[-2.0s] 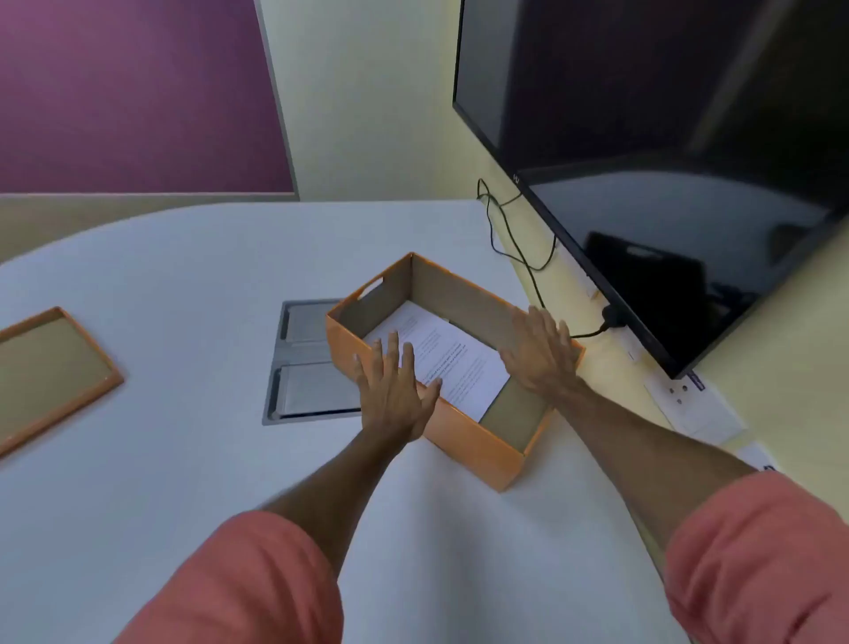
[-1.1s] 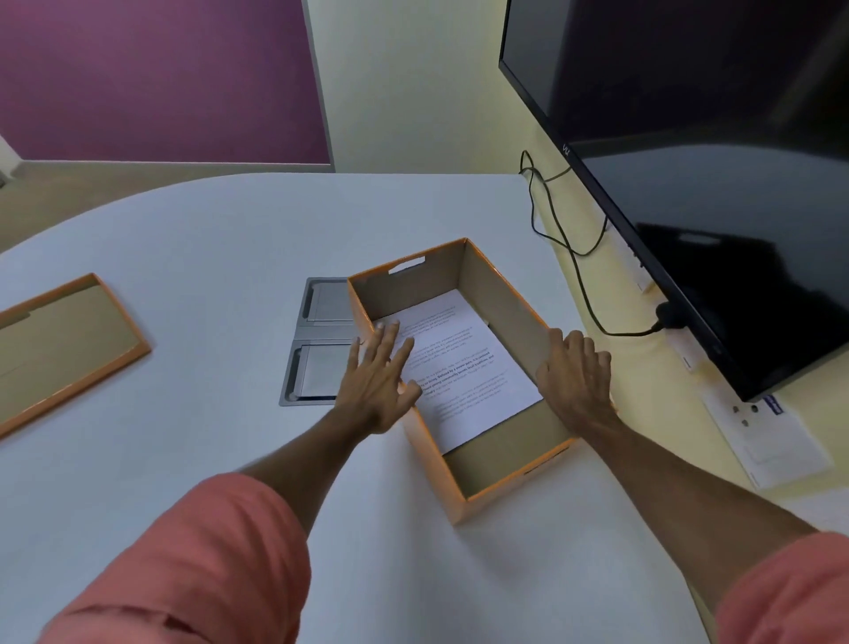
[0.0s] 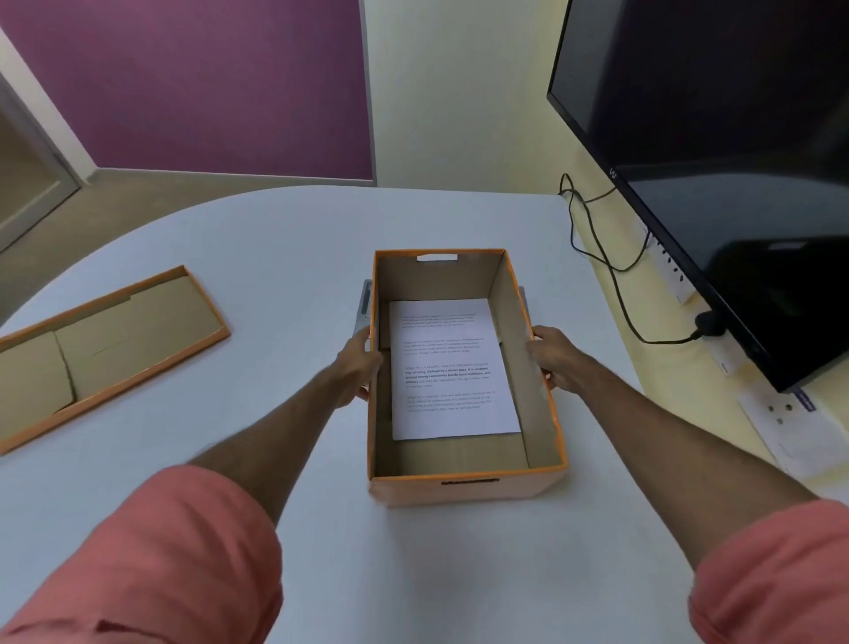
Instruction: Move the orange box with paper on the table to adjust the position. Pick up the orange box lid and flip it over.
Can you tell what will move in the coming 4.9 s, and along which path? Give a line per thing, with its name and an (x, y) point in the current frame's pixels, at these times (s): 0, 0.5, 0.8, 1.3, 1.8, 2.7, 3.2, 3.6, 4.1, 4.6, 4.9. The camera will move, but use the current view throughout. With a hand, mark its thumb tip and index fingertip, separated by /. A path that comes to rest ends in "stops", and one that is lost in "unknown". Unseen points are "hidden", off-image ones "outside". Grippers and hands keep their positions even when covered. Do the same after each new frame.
orange cardboard box with paper: (459, 374) (381, 425) (373, 460) (387, 469) (385, 483) stops
orange box lid: (100, 352) (100, 352) (100, 352) (100, 352) (100, 352) (100, 352) (100, 352) (99, 349) (137, 369) (152, 371) (143, 372)
left hand: (377, 360)/(376, 326) (278, 403)/(280, 374) (260, 442)/(265, 409) (281, 458)/(273, 423) (247, 418)/(226, 384) (5, 394)/outside (16, 393)/(18, 365) (66, 394)/(68, 368) (116, 406)/(121, 387) (69, 330)/(67, 338) (33, 318)/(77, 348)
right hand: (535, 352)/(523, 353) (455, 411)/(440, 412) (441, 449)/(437, 437) (433, 454)/(443, 435) (358, 408)/(398, 370) (80, 357)/(123, 314) (69, 376)/(110, 343) (100, 389)/(124, 359) (178, 387)/(180, 364) (204, 369)/(238, 360) (210, 375)/(217, 369)

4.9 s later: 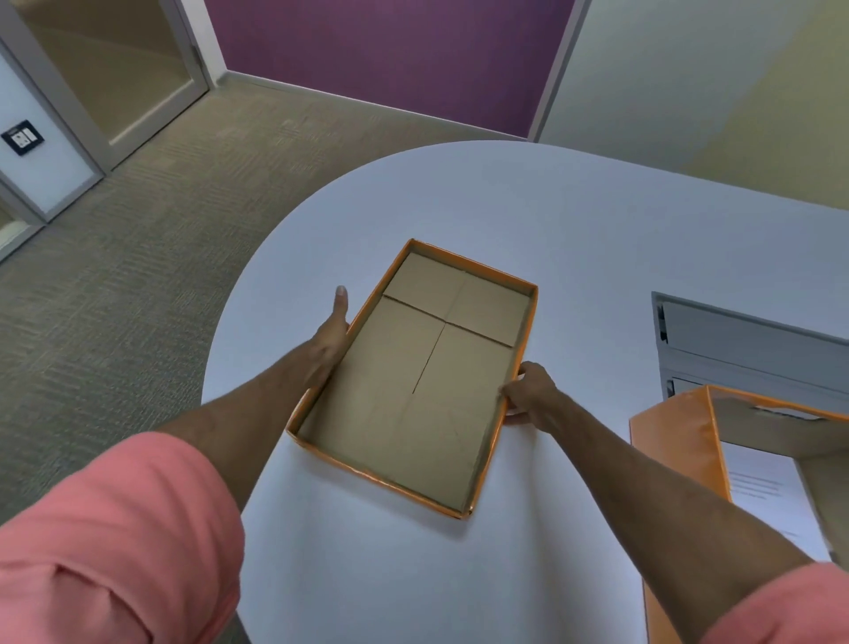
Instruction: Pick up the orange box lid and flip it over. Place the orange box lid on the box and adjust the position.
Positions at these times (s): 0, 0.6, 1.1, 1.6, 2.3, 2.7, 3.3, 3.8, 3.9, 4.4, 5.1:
orange box lid: (424, 369) (520, 336) (768, 406) outside outside outside outside outside outside outside outside
left hand: (342, 288)/(353, 324) (431, 306)/(430, 299) (701, 369)/(653, 338) outside outside outside/(792, 386) outside/(789, 397) (814, 457)/(768, 452) (803, 471)/(758, 454) (792, 498)/(736, 464) (823, 586)/(769, 534)
right hand: (512, 394)/(507, 384) (664, 308)/(636, 328) outside outside outside outside outside outside outside outside outside

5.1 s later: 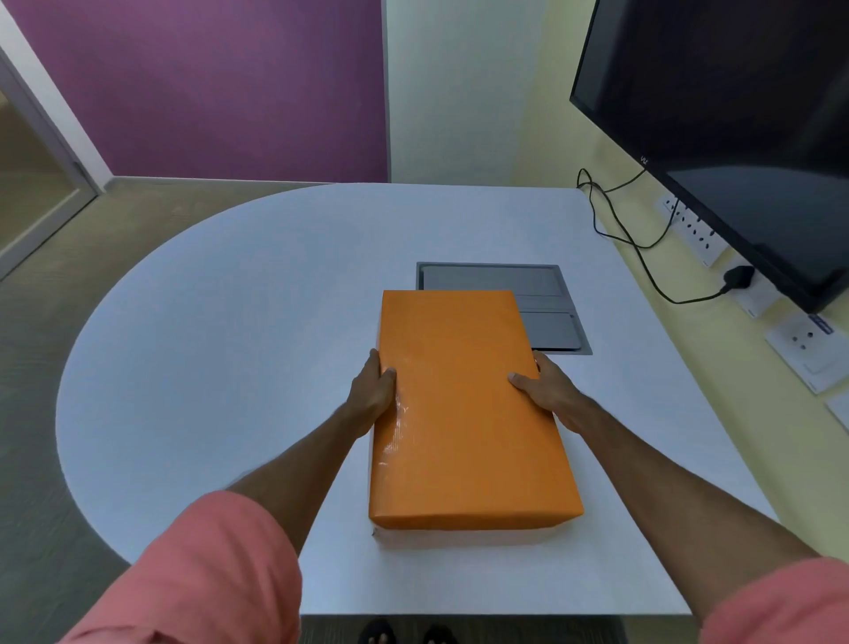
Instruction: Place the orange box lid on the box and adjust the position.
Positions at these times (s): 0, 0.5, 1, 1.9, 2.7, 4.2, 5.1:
orange cardboard box with paper: (467, 534) (467, 534) (467, 534) (467, 534) hidden (595, 555) hidden
orange box lid: (464, 405) (462, 405) (462, 406) (461, 408) (462, 410) (592, 415) (728, 457)
left hand: (395, 361)/(391, 353) (450, 428)/(432, 385) (449, 445)/(429, 394) (449, 367)/(422, 332) (448, 370)/(420, 330) (514, 377)/(505, 376) (651, 428)/(627, 421)
right hand: (506, 371)/(520, 355) (458, 437)/(470, 391) (455, 450)/(468, 398) (458, 363)/(471, 326) (458, 360)/(470, 325) (657, 397)/(659, 402) (796, 433)/(789, 429)

